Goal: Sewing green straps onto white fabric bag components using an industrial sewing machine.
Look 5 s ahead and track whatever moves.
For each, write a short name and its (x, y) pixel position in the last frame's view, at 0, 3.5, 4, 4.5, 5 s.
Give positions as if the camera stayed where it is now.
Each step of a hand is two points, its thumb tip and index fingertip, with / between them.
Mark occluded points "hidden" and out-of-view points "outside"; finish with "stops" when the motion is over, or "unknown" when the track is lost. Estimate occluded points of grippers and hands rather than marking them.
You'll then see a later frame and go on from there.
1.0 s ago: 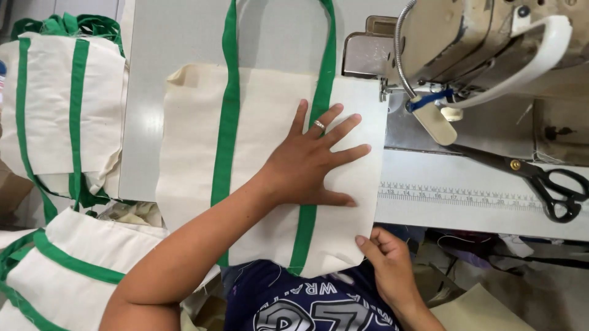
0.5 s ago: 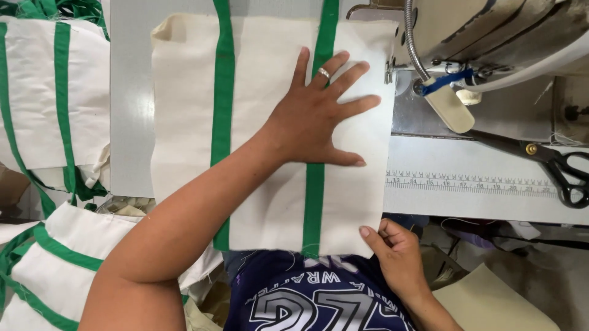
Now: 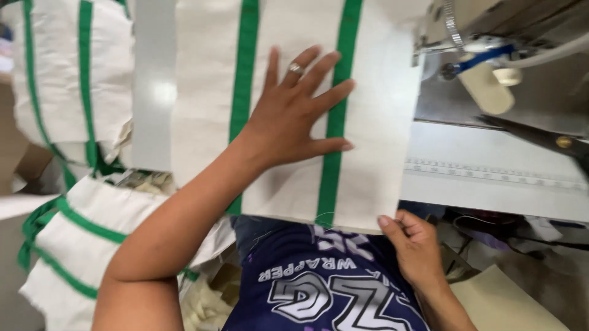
white bag panel with green strap: (290, 106) (297, 89) stops
plain white fabric piece: hidden outside outside (14, 62) (134, 257)
left hand: (350, 147)/(350, 86) (170, 5)/(172, 11) outside outside outside/(15, 127)

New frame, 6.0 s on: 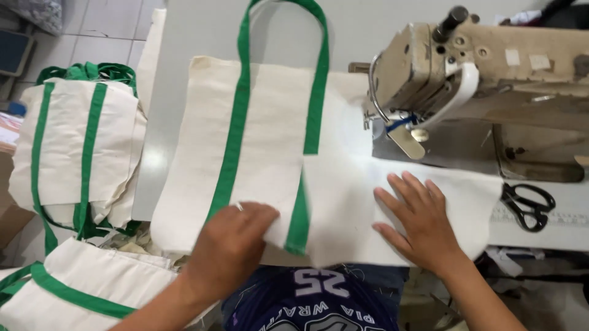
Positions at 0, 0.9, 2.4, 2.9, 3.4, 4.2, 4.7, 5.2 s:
white bag panel with green strap: (271, 158) (262, 131) (281, 162) (286, 163) (280, 161) stops
plain white fabric piece: (396, 211) (407, 216) hidden hidden hidden hidden hidden hidden
left hand: (257, 225)/(277, 211) (274, 136)/(259, 133) (241, 257)/(213, 233) (187, 241)/(189, 243) (173, 238)/(172, 243) (179, 234)/(178, 237) (171, 239)/(165, 243) (201, 236)/(179, 220)
right hand: (379, 222)/(379, 191) (386, 233)/(385, 205) (361, 228)/(365, 217) (360, 213)/(365, 201) (354, 212)/(345, 196) (379, 255)/(364, 249) (359, 253)/(357, 255) (363, 255)/(372, 255)

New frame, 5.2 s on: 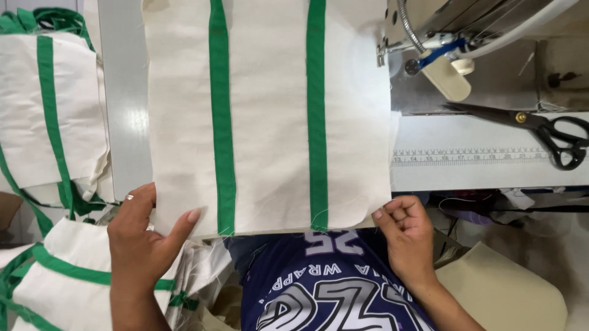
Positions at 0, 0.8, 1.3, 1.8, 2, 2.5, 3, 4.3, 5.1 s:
white bag panel with green strap: (269, 112) (273, 117) (273, 121) (275, 121) (276, 122) (272, 123) (273, 124) (275, 130) (277, 136)
left hand: (194, 212)/(165, 198) (179, 209)/(175, 213) (171, 209)/(172, 217) (178, 219)/(178, 226) (181, 217)/(177, 220) (176, 217)/(173, 218) (176, 217)/(172, 218) (174, 225)/(170, 227) (165, 230)/(166, 235)
right hand: (377, 211)/(386, 210) (412, 197)/(390, 199) (397, 198)/(383, 208) (387, 225)/(392, 201) (380, 221)/(386, 201) (388, 216)/(390, 214) (412, 205)/(386, 203) (384, 214)/(389, 216) (389, 200)/(398, 208)

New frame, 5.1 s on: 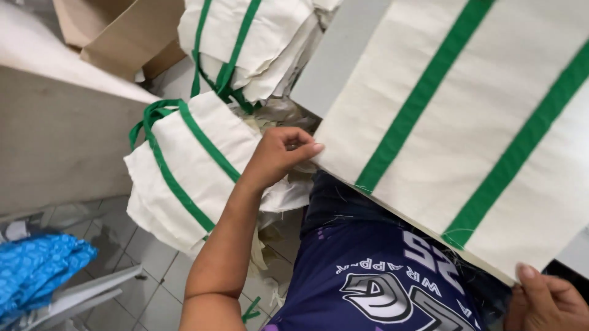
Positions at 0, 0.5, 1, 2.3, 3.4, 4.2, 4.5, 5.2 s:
white bag panel with green strap: (469, 129) (469, 122) (475, 114) (515, 116) (479, 113) (486, 105) (494, 100) (483, 99)
left hand: (323, 146)/(316, 151) (323, 151)/(315, 156) (319, 152)/(309, 143) (584, 216)/outside (552, 250)/outside (354, 95)/(331, 85) (359, 85)/(351, 80) (367, 90)/(367, 55)
right hand: (524, 262)/(527, 277) (521, 269)/(528, 277) (512, 269)/(532, 288) (525, 279)/(552, 278) outside (546, 230)/outside (550, 236)/outside (547, 240)/outside

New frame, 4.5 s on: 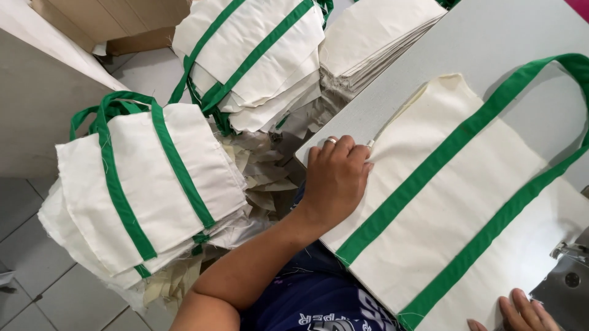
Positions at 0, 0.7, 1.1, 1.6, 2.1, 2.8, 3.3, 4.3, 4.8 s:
white bag panel with green strap: (460, 207) (454, 205) (456, 220) (467, 220) (469, 220) (466, 211) (470, 195) (486, 187) (501, 191)
left hand: (368, 166)/(363, 161) (372, 172)/(382, 144) (389, 164)/(386, 151) (399, 153)/(390, 127) (396, 152)/(386, 127) (476, 280)/(522, 256) (474, 302)/(526, 266) (493, 305)/(521, 284) (473, 239)/(480, 225)
right hand: (471, 324)/(505, 299) (471, 329)/(507, 295) (474, 323)/(507, 304) (481, 328)/(520, 311) (486, 328)/(525, 315) outside/(519, 309) (486, 317)/(522, 295) outside/(500, 328) outside/(493, 327)

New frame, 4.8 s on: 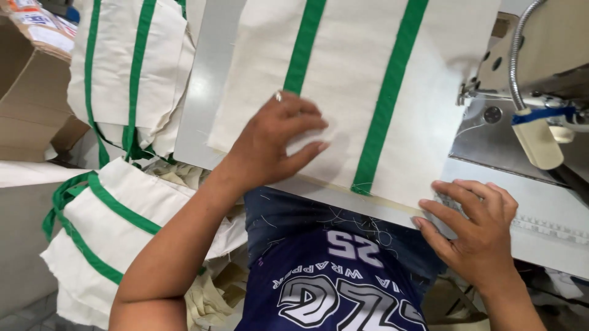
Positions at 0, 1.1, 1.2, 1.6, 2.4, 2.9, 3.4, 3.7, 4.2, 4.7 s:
white bag panel with green strap: (345, 78) (349, 77) (348, 78) (347, 77) (347, 53) (347, 36) (352, 22) (354, 16) (303, 125) (315, 149)
left hand: (327, 145)/(326, 127) (401, 181)/(396, 181) (403, 196)/(409, 189) (408, 211)/(408, 201) (421, 169)/(442, 133) (440, 116)/(460, 74) (447, 86)/(465, 49) (442, 83)/(462, 49) (426, 145)/(421, 84) (443, 152)/(443, 92)
right hand: (417, 217)/(421, 207) (415, 234)/(421, 211) (414, 233)/(422, 212) (412, 239)/(420, 214) (425, 209)/(433, 173) (440, 165)/(453, 118) (449, 160)/(477, 125) (449, 158)/(475, 131) (443, 165)/(466, 120) (437, 155)/(458, 118)

